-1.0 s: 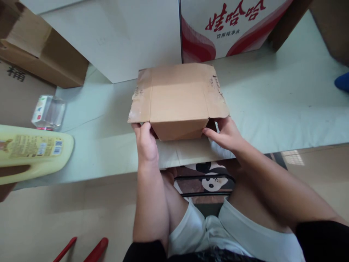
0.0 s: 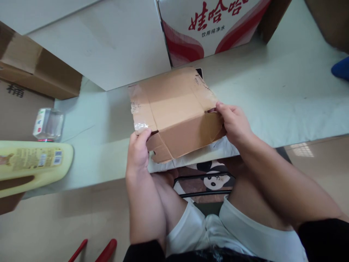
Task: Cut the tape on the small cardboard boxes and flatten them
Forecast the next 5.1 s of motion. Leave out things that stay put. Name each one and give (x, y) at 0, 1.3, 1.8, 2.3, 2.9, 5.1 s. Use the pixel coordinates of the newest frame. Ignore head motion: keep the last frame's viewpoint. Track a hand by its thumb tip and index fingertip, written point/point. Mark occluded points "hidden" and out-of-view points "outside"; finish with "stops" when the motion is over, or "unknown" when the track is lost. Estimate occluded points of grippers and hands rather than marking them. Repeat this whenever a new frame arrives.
small brown cardboard box: (176, 115) (170, 131) (152, 115) (153, 111) (155, 98) hidden
left hand: (150, 128)/(150, 130) (126, 135)/(143, 128) unknown
right hand: (215, 100)/(215, 117) (218, 110)/(209, 112) (210, 113)/(210, 105) (208, 109)/(206, 109) (196, 123)/(200, 124) unknown

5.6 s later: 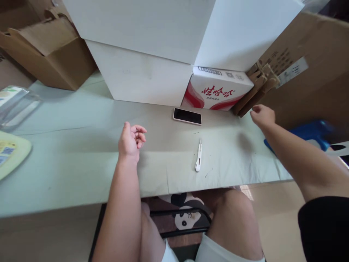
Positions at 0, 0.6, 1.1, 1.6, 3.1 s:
small brown cardboard box: (57, 55) (57, 55) (57, 55) (61, 63) (151, 143)
left hand: (125, 121)/(144, 131) (84, 131)/(103, 136) (63, 141)/(76, 143) (59, 142)/(67, 147) unknown
right hand: (251, 112)/(251, 108) (173, 113)/(168, 110) (50, 78)/(32, 68) (47, 73)/(44, 70) (192, 153)/(188, 160)

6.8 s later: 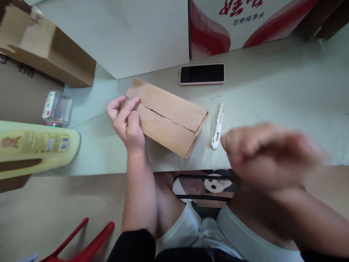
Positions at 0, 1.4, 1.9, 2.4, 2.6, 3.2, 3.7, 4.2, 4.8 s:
small brown cardboard box: (165, 119) (164, 123) (158, 107) (150, 89) (168, 92) (175, 114) (172, 126) stops
white utility knife: (218, 128) (218, 128) (218, 128) (218, 128) (218, 128) (218, 128) (217, 129) (223, 116) (229, 101)
right hand: (294, 138)/(230, 159) (226, 101)/(218, 106) (211, 125)/(212, 120) (187, 148)/(178, 126) (196, 142)/(193, 112) (211, 136)/(204, 127) (210, 130)/(212, 125) (222, 122)/(221, 120) (222, 117)/(233, 107)

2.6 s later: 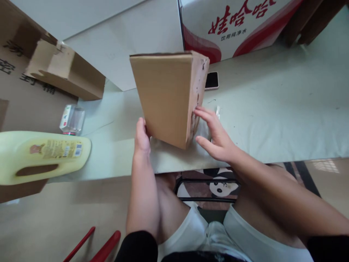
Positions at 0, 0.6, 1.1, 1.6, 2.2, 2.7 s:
small brown cardboard box: (169, 98) (176, 116) (174, 128) (174, 126) (176, 127) (178, 117)
white utility knife: (218, 115) (218, 115) (216, 129) (219, 116) (223, 103) (232, 95)
left hand: (140, 116)/(154, 116) (135, 115)/(135, 109) (141, 122)/(144, 115) (141, 121)/(146, 112) (141, 119)/(146, 112) (145, 120)/(147, 110)
right hand: (195, 140)/(191, 114) (207, 133)/(201, 127) (210, 130)/(211, 126) (219, 122)/(218, 120) (219, 117)/(228, 108) (232, 113)/(234, 100)

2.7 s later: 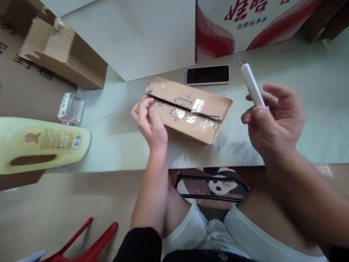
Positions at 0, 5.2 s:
small brown cardboard box: (187, 111) (169, 101)
white utility knife: (253, 87) (218, 125)
right hand: (249, 108)/(253, 93) (232, 109)/(241, 96)

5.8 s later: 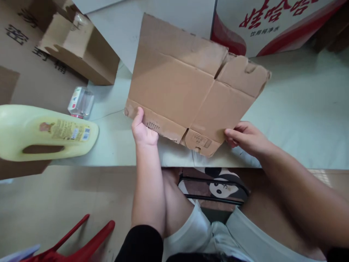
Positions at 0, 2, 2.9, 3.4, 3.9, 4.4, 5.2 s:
small brown cardboard box: (191, 89) outside outside outside hidden hidden hidden
small brown cardboard box: (81, 49) (81, 49) (81, 49) (81, 49) (81, 49) (89, 54) (201, 104)
left hand: (141, 105)/(149, 100) (178, 118)/(186, 116) (173, 114)/(179, 112) (152, 117)/(153, 116) (135, 123)/(132, 122) (125, 122)/(121, 122) (124, 109)/(129, 98)
right hand: (224, 129)/(231, 138) outside outside (209, 76)/(207, 73) (86, 73)/(86, 73) (85, 73)/(84, 74) (231, 134)/(241, 136)

